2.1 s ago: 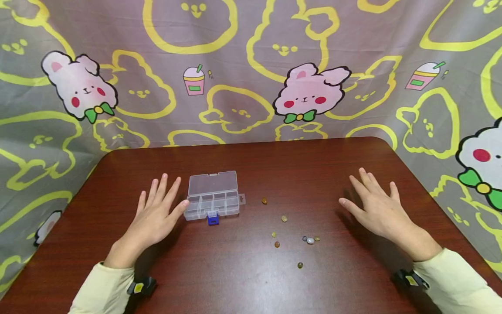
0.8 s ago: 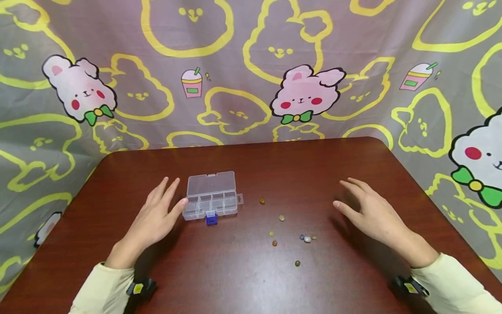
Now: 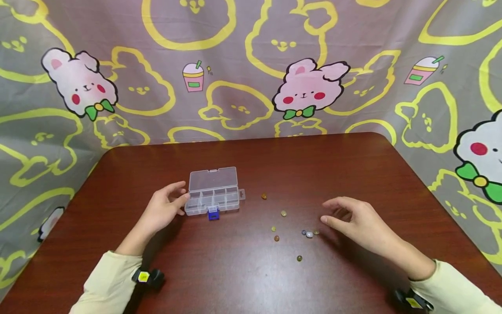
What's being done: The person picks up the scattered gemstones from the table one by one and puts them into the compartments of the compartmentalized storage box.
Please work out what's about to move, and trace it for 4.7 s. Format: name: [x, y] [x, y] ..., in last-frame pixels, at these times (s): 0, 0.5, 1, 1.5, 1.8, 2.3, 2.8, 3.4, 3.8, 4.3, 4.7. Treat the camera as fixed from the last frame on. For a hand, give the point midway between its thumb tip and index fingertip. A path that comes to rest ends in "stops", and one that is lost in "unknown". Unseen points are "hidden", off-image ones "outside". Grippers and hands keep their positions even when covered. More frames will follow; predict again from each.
dark olive round gemstone: [299, 258] [299, 258] [299, 258] [299, 258] [298, 258] [297, 259] [297, 259] [291, 254] [279, 239] [264, 222] [252, 210]
right hand: [322, 215] [306, 240] [299, 250] [297, 255] [297, 259] [296, 261] [298, 261] [293, 257] [281, 242] [265, 224] [253, 212]

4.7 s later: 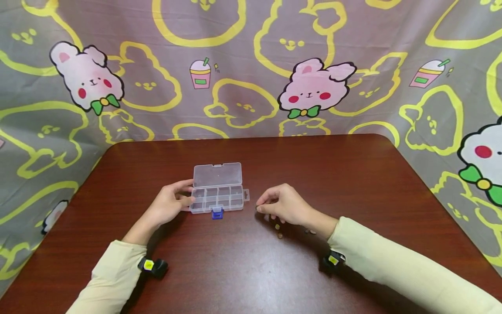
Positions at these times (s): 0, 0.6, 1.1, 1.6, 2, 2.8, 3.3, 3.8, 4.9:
dark olive round gemstone: [256, 208] [241, 193] [227, 188] [212, 187] [204, 189] [198, 191] [197, 191] hidden hidden
right hand: [258, 210] [241, 196] [226, 190] [212, 189] [203, 189] [197, 191] [196, 192] [202, 191] [263, 218]

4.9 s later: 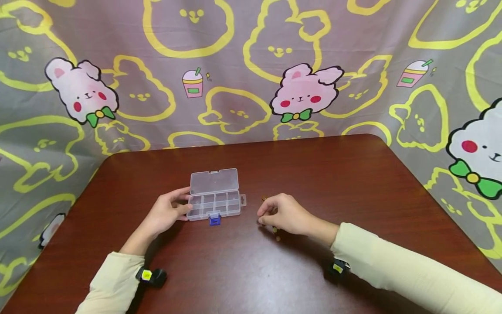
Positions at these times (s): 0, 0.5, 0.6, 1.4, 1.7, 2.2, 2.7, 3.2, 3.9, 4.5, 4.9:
small yellow-brown gemstone: hidden hidden hidden [317, 232] [317, 232] [316, 231] [316, 232] [316, 231] [313, 228] [299, 219] [283, 217]
right hand: [259, 221] [290, 230] [296, 230] [317, 233] [318, 235] [316, 234] [317, 235] [316, 234] [314, 230] [300, 223] [284, 220]

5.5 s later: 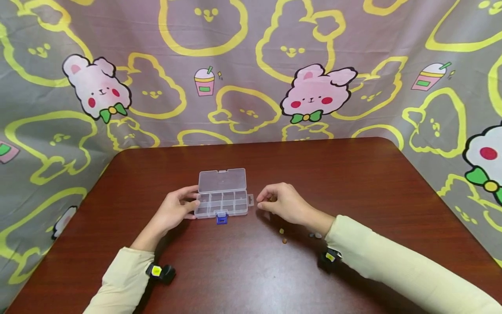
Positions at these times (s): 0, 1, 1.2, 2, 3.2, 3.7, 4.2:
small yellow-brown gemstone: [257, 203] [240, 195] [236, 194] [224, 194] [215, 195] hidden hidden
right hand: [258, 205] [240, 197] [236, 197] [224, 195] [214, 196] [214, 196] [227, 199]

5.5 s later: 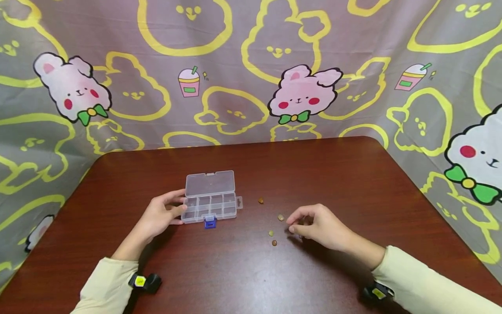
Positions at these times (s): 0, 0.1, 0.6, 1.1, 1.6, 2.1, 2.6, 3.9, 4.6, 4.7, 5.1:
white oval gemstone: hidden [307, 237] [307, 237] [307, 237] [307, 235] [306, 234] [307, 233] [298, 226] [273, 214] [270, 212] [257, 205]
right hand: [288, 229] [294, 230] [308, 233] [309, 236] [307, 238] [307, 237] [307, 237] [297, 230] [273, 217] [269, 215] [257, 208]

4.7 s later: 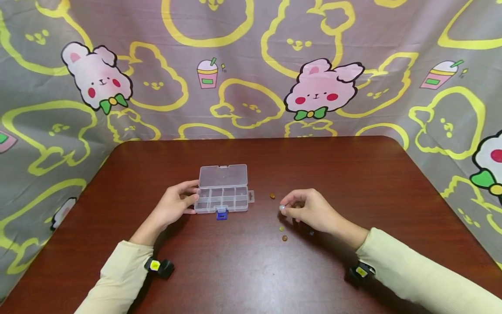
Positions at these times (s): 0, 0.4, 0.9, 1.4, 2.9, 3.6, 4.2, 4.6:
white oval gemstone: [282, 208] [270, 200] [259, 193] [245, 190] [229, 189] [226, 193] stops
right hand: [282, 211] [269, 203] [258, 195] [244, 192] [228, 190] [232, 189] [263, 198] [284, 209]

